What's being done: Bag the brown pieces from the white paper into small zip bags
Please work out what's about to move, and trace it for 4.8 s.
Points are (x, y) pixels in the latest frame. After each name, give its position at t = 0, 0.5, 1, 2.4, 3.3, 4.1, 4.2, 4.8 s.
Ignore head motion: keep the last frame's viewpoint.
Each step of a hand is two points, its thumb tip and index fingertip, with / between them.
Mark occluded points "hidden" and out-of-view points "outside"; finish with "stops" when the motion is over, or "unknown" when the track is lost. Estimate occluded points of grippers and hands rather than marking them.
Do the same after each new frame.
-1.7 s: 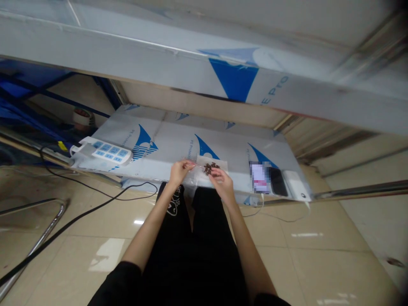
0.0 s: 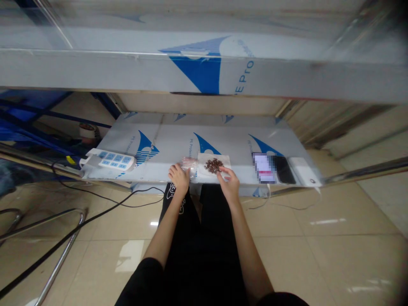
small clear zip bag: (210, 177) (201, 175) (206, 181) (207, 174) (211, 175) (215, 177) stops
stack of clear zip bags: (189, 167) (188, 164) (188, 164) (188, 165) (184, 165) stops
left hand: (188, 167)/(178, 166) (192, 170)/(194, 172) (201, 172)/(205, 174) (195, 169)/(185, 157) (189, 165)/(179, 154) (182, 164)/(172, 156) (184, 164)/(173, 156) (182, 166)/(180, 165)
right hand: (219, 173)/(219, 168) (208, 172)/(207, 167) (210, 170)/(208, 173) (214, 166)/(215, 168) (221, 167)/(219, 167) (225, 171)/(223, 168) stops

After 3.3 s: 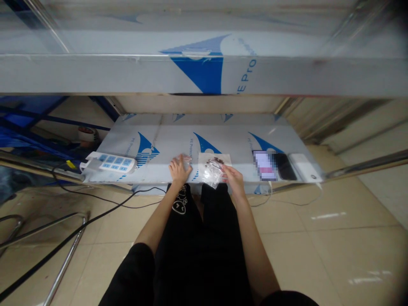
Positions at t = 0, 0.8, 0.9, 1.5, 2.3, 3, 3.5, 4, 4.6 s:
small clear zip bag: (213, 175) (217, 176) (219, 176) (218, 176) (214, 170) (204, 187) (204, 189) (206, 186) (205, 186)
left hand: (190, 165)/(180, 155) (183, 165)/(173, 157) (186, 165)/(173, 157) (183, 166)/(181, 165) (203, 172)/(199, 172) (205, 180)/(207, 188) (204, 183)/(204, 190) (207, 181)/(209, 185) (205, 179)/(208, 184)
right hand: (223, 166)/(220, 166) (227, 171)/(225, 168) (230, 170)/(227, 167) (228, 169)/(226, 166) (222, 171)/(217, 167) (208, 186)/(202, 181) (206, 187)/(202, 186) (208, 182)/(206, 180) (208, 183)/(205, 179)

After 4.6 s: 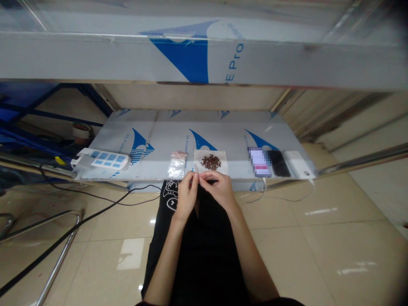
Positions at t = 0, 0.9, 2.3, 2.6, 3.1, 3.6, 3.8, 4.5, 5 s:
small clear zip bag: (198, 182) (198, 184) (189, 180) (190, 181) (195, 180) (190, 183) (191, 184) (200, 186) (194, 185)
left hand: (198, 175)/(201, 181) (199, 181)/(200, 185) (195, 183)/(189, 171) (198, 183)/(190, 171) (202, 182)/(196, 171) (195, 178)/(195, 174) (198, 180)/(196, 176) (200, 185)/(202, 179) (201, 183)/(200, 179)
right hand: (201, 179)/(199, 176) (205, 180)/(201, 181) (212, 167)/(214, 167) (213, 166)/(214, 166) (199, 179)/(199, 179) (220, 171)/(219, 169) (215, 171)/(214, 169) (203, 186)/(204, 185) (220, 169)/(220, 168)

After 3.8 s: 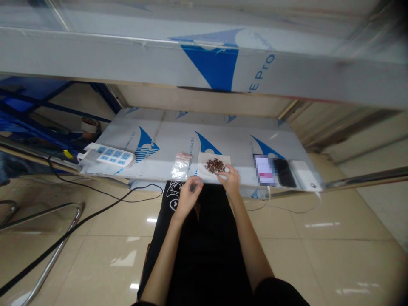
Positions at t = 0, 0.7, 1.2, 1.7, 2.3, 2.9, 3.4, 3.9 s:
small clear zip bag: (194, 187) (204, 190) (197, 189) (196, 187) (198, 197) (193, 195) (193, 189) (199, 190)
left hand: (202, 183)/(201, 180) (204, 189)/(206, 183) (205, 187)/(204, 183) (204, 184)/(203, 181) (201, 182)/(202, 178) (193, 179)/(195, 179) (205, 185)/(203, 186) (205, 189)/(205, 186)
right hand: (219, 175)/(218, 174) (207, 190)/(208, 190) (224, 174)/(224, 173) (222, 175)/(223, 175) (226, 174)/(223, 173) (224, 177)/(224, 174) (222, 172)/(221, 171) (211, 185)/(211, 184)

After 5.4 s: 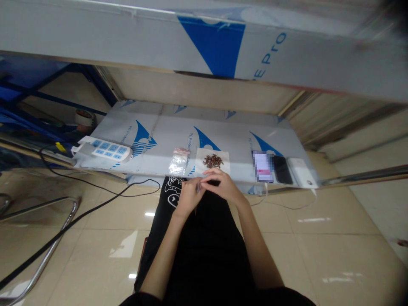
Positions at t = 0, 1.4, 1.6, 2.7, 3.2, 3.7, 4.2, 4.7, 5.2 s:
small clear zip bag: (200, 187) (208, 189) (208, 189) (205, 191) (207, 190) (205, 191) (205, 191) (201, 190) (212, 187)
left hand: (205, 186)/(208, 182) (199, 177)/(202, 185) (201, 179)/(203, 182) (203, 181)/(204, 181) (203, 183)/(204, 182) (205, 184)/(206, 183) (202, 182)/(204, 182) (201, 181)/(204, 181) (189, 161)/(177, 147)
right hand: (206, 183)/(204, 182) (215, 178)/(212, 179) (214, 178)/(211, 180) (208, 182)/(207, 182) (214, 182)/(209, 183) (209, 183)/(208, 184) (211, 183)/(206, 183) (205, 189)/(202, 186) (216, 179)/(213, 180)

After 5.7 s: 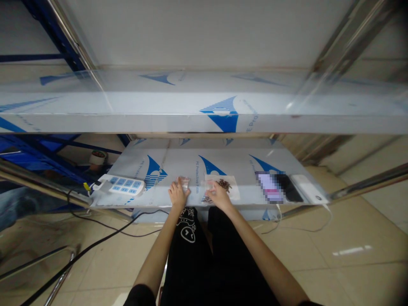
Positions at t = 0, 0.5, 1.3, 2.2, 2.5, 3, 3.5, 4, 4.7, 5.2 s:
small clear zip bag: (207, 192) (196, 189) hidden hidden (204, 191) stops
small clear zip bag: hidden hidden (204, 200) (224, 201) (225, 203) (225, 206) (225, 207) (223, 206) (224, 205) (226, 206)
left hand: (188, 188)/(178, 178) (182, 191)/(174, 184) (203, 192)/(199, 192) (221, 192)/(214, 190) (225, 195)/(222, 205) (225, 198)/(225, 210) (224, 200)/(223, 211) (221, 198)/(223, 207) (224, 198)/(226, 203) (225, 198)/(226, 203)
right hand: (207, 191)/(206, 183) (199, 190)/(203, 177) (208, 191)/(205, 192) (225, 203)/(223, 200) (225, 199)/(223, 197) (227, 204)/(221, 196) (227, 206)/(224, 191) (225, 201)/(223, 188) (226, 201)/(224, 194) (228, 201)/(225, 199)

